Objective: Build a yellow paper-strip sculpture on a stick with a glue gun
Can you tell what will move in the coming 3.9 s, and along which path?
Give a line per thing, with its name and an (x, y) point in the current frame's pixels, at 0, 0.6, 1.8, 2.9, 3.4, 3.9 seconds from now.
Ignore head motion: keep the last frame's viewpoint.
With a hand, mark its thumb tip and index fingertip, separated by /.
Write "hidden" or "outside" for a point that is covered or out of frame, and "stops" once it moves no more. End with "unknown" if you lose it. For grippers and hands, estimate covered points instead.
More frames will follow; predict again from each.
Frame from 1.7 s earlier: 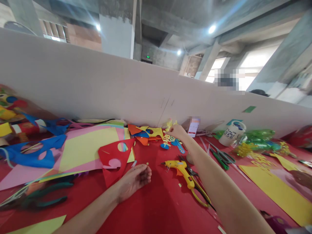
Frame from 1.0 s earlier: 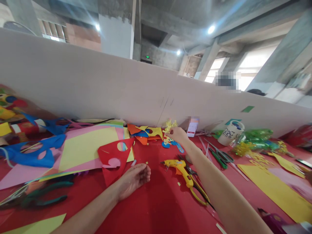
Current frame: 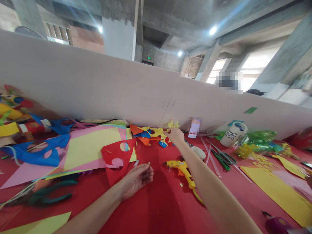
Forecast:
red sheet with round holes: (118, 158) (118, 158) (118, 158) (116, 179) (129, 192) (140, 190)
small blue disc: hidden hidden outside hidden (203, 172) (203, 172)
left hand: (150, 165)/(151, 172) (151, 165)/(151, 172) (123, 182)/(127, 175) (114, 192)/(123, 180) (95, 166)/(114, 175) (107, 166)/(125, 167)
right hand: (164, 132)/(168, 134) (165, 132)/(170, 135) (163, 230)/(161, 228) (183, 176)/(183, 163) (167, 191)/(164, 195) (167, 190)/(164, 194)

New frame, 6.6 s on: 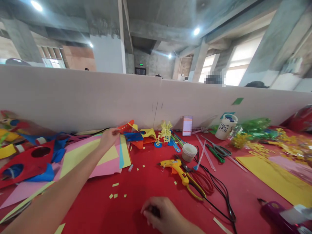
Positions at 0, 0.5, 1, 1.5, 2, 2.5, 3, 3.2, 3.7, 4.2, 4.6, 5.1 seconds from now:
orange triangular sheet: (127, 128) (125, 130) (136, 121) (152, 182) (146, 193) (134, 224) (140, 216) (137, 228) (138, 232) stops
white and brown paper cup: (189, 153) (189, 153) (189, 153) (189, 153) (189, 153) (190, 152) (170, 160) (148, 191) (147, 196) (145, 195) (144, 194) (143, 194)
yellow scrap with round cutouts: (148, 133) (146, 141) (144, 145) stops
left hand: (119, 133)/(121, 132) (121, 131)/(117, 130) (126, 130)/(130, 128) (130, 204)/(147, 200) (137, 197)/(142, 182) (131, 198)/(141, 201) (132, 231)/(141, 218) outside/(145, 226) outside/(146, 229) (144, 223)/(138, 180) (149, 201)/(151, 177) (148, 201)/(150, 178)
right hand: (146, 215)/(141, 216) (147, 215)/(141, 217) (144, 211)/(141, 211) (164, 179)/(161, 178) (159, 186)/(153, 189) (181, 162)/(184, 162) (172, 170)/(178, 167) (149, 202)/(155, 199) (148, 208)/(152, 205) (147, 209)/(150, 204) (164, 191)/(162, 176) (198, 150)/(196, 150)

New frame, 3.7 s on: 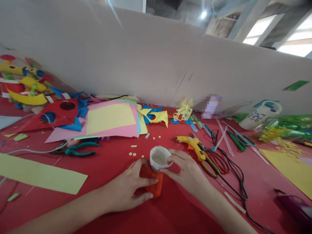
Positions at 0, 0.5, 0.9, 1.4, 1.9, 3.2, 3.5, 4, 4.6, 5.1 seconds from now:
teal pen: hidden hidden hidden hidden (206, 128) (169, 191) (164, 190) (162, 191) (178, 186) (183, 175)
left hand: (150, 195)/(160, 182) (160, 177)/(156, 144) (165, 163)/(169, 144) (163, 163)/(166, 145) (162, 165)/(166, 145) (163, 157)/(168, 146) (165, 160)/(170, 146) (167, 165)/(169, 147) stops
right hand: (163, 168)/(168, 166) (162, 168)/(166, 165) (181, 158)/(181, 146) (217, 131)/(214, 131) (207, 124)/(209, 123) (166, 187)/(167, 194) (161, 183)/(162, 192) (160, 186)/(158, 191) (176, 182)/(179, 192) (180, 173)/(186, 177)

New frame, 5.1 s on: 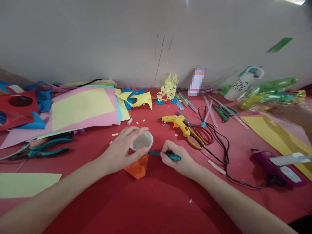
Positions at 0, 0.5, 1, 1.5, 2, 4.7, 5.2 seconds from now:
teal pen: (165, 155) (166, 146) (164, 153) (163, 164) (167, 126) hidden hidden
left hand: (147, 148)/(149, 131) (146, 148)/(147, 130) (146, 148)/(148, 130) (146, 148)/(148, 130) (145, 147)/(148, 131) (136, 144)/(146, 128) (139, 144)/(147, 127)
right hand: (163, 154)/(168, 157) (162, 145)/(168, 147) (161, 152)/(167, 155) (160, 161)/(163, 167) (166, 124)/(169, 127) unknown

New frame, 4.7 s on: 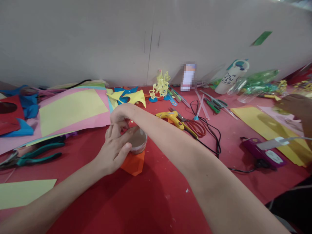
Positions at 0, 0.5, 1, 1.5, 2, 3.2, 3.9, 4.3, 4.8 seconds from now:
white and brown paper cup: (137, 140) (137, 140) (137, 140) (137, 139) (136, 139) (128, 134) (106, 150) (110, 152) (115, 152)
teal pen: hidden hidden (124, 128) (137, 120) (156, 129) (170, 125) (164, 133) (161, 136) (161, 137)
left hand: (130, 143)/(139, 126) (133, 142)/(141, 125) (137, 144)/(140, 128) (139, 143)/(140, 127) (138, 142)/(141, 127) (128, 131)/(130, 120) (109, 147)/(112, 135) (119, 156)/(118, 137) (125, 158)/(123, 138)

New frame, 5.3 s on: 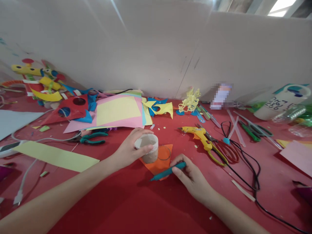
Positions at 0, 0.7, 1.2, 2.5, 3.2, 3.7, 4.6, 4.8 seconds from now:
teal pen: (169, 172) (167, 171) (166, 174) (143, 172) (152, 172) (168, 170) (171, 147) (171, 149)
left hand: (153, 145)/(153, 135) (159, 160)/(157, 145) (159, 160)/(156, 147) (158, 158)/(156, 146) (158, 158)/(156, 146) (158, 157)/(157, 146) (157, 155)/(158, 142) (157, 154)/(157, 142)
right hand: (172, 168)/(172, 169) (172, 166)/(172, 169) (169, 178)/(167, 176) (144, 182)/(140, 179) (158, 185)/(154, 183) (170, 175)/(166, 173) (171, 148)/(167, 148) (170, 149)/(166, 149)

